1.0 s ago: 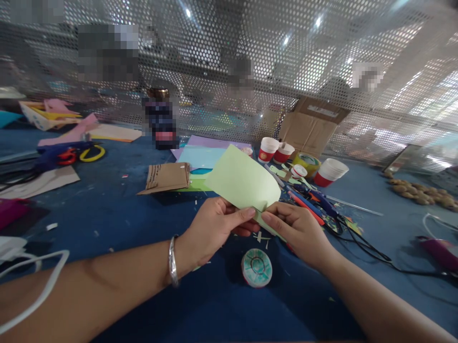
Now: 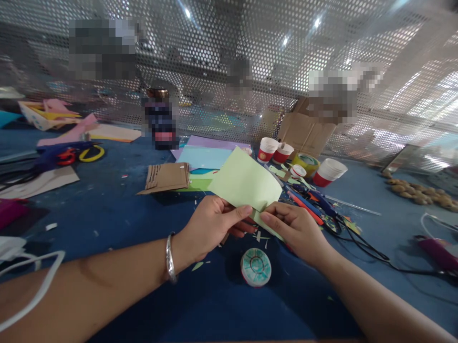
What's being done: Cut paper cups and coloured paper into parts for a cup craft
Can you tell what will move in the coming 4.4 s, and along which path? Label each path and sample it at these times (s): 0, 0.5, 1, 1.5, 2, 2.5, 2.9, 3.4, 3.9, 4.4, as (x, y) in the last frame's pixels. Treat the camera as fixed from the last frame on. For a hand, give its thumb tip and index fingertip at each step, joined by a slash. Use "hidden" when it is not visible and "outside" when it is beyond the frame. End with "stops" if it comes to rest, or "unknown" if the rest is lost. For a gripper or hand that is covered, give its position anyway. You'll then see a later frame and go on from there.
light green paper sheet: (245, 183) (244, 184) (246, 184) (248, 184) (247, 185) (250, 185) (250, 186) (252, 189) stops
left hand: (258, 207)/(257, 219) (258, 209)/(258, 216) (259, 208)/(259, 218) (263, 212)/(261, 218) (264, 217)/(261, 221) (257, 204)/(256, 213) (258, 206)/(258, 217) (259, 208)/(259, 217) (262, 210)/(261, 220) (258, 206)/(259, 215)

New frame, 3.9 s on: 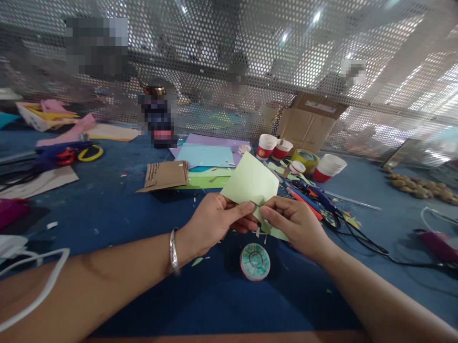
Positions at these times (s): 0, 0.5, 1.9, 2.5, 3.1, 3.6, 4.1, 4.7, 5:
light green paper sheet: (250, 185) (251, 183) (257, 187) (258, 188) (252, 182) (252, 183) (256, 186) (257, 189) (259, 188)
left hand: (259, 205)/(259, 216) (255, 201)/(257, 210) (262, 208)/(255, 214) (258, 206)/(256, 212) (250, 197)/(248, 203) (255, 200)/(252, 205) (260, 208)/(255, 214) (265, 216)/(259, 218) (259, 207)/(259, 218)

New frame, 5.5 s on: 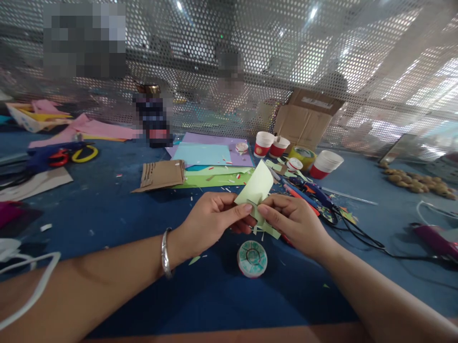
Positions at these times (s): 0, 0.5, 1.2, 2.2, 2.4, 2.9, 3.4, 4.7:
light green paper strip: hidden hidden hidden (241, 210) (245, 201) (247, 209) (241, 196) (257, 208)
small dark thread snips: (258, 207) (257, 207) (257, 208) (269, 201) (278, 209) (270, 217) (267, 215) (279, 198)
left hand: (257, 206)/(257, 216) (257, 209)/(258, 220) (261, 212)/(256, 225) (237, 186)/(238, 187) (234, 179)/(228, 183) (229, 180)/(229, 186) (249, 197)/(240, 193) (256, 229)/(257, 198)
right hand: (259, 209)/(262, 222) (257, 208)/(261, 222) (257, 209)/(259, 223) (264, 206)/(268, 209) (261, 212)/(266, 208) (259, 221)/(257, 213) (255, 221)/(258, 220) (258, 211)/(268, 205)

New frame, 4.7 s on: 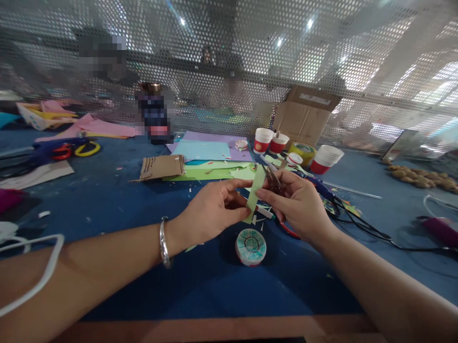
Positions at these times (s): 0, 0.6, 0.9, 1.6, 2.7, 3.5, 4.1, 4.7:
light green paper strip: (254, 193) (260, 186) (260, 186) (259, 189) (260, 187) (260, 188) (255, 188) (243, 176)
small dark thread snips: (276, 181) (281, 178) (281, 178) (278, 179) (281, 178) (282, 177) (277, 181) (264, 192)
left hand: (253, 214)/(255, 186) (257, 216)/(252, 194) (255, 218)/(253, 195) (263, 209)/(255, 206) (260, 209)/(249, 212) (260, 218)/(252, 210) (258, 193)/(250, 200) (242, 183)/(236, 188)
right hand: (255, 194)/(266, 190) (260, 190)/(271, 185) (259, 191)/(270, 184) (257, 193)/(268, 186) (260, 191)/(271, 186) (260, 192)/(271, 186) (256, 193)/(266, 188) (254, 191)/(256, 200)

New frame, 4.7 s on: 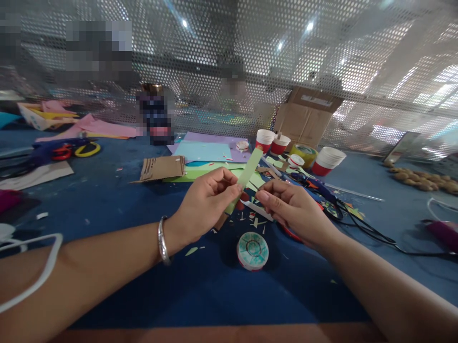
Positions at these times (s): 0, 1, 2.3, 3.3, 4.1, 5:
light green paper strip: (245, 178) (260, 188) (247, 187) (252, 203) (232, 191) (249, 194)
left hand: (245, 185)/(238, 190) (257, 205)/(248, 203) (248, 180)/(240, 186) (250, 209)/(251, 209) (244, 180)/(240, 185) (254, 197)/(251, 200)
right hand: (256, 193)/(258, 202) (255, 197)/(254, 208) (248, 206)/(256, 201) (252, 205)/(254, 205) (262, 187)/(258, 203) (261, 189)/(261, 209)

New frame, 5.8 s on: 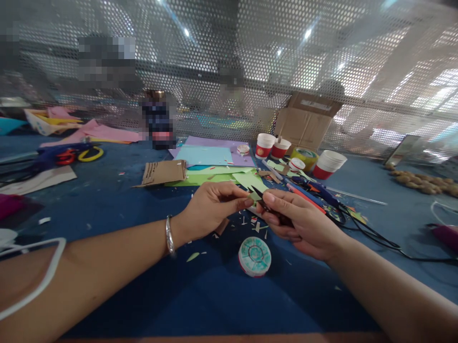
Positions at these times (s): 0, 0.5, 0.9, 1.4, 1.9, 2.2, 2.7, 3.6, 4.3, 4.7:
light green paper strip: (252, 199) (247, 203) (241, 218) (242, 216) (250, 215) (257, 221) (246, 216) (258, 212) (247, 208) (246, 211)
small dark thread snips: (270, 206) (282, 186) (297, 191) (284, 203) (277, 202) (282, 203) (267, 199) (262, 194) (261, 196) (261, 199)
left hand: (256, 202)/(253, 204) (253, 205)/(237, 221) (248, 212)/(227, 223) (251, 210)/(235, 224) (254, 204)/(235, 223) (251, 204)/(236, 209) (259, 200)/(250, 204) (266, 210)/(257, 211) (262, 204)/(248, 209) (262, 212)/(250, 213)
right hand: (263, 193)/(262, 214) (280, 179)/(275, 194) (278, 196)/(287, 192) (278, 209)/(281, 207) (263, 210)/(265, 215) (267, 210)/(270, 214) (263, 196)/(266, 207) (261, 200)/(265, 214) (260, 200)/(265, 215) (260, 203)/(269, 220)

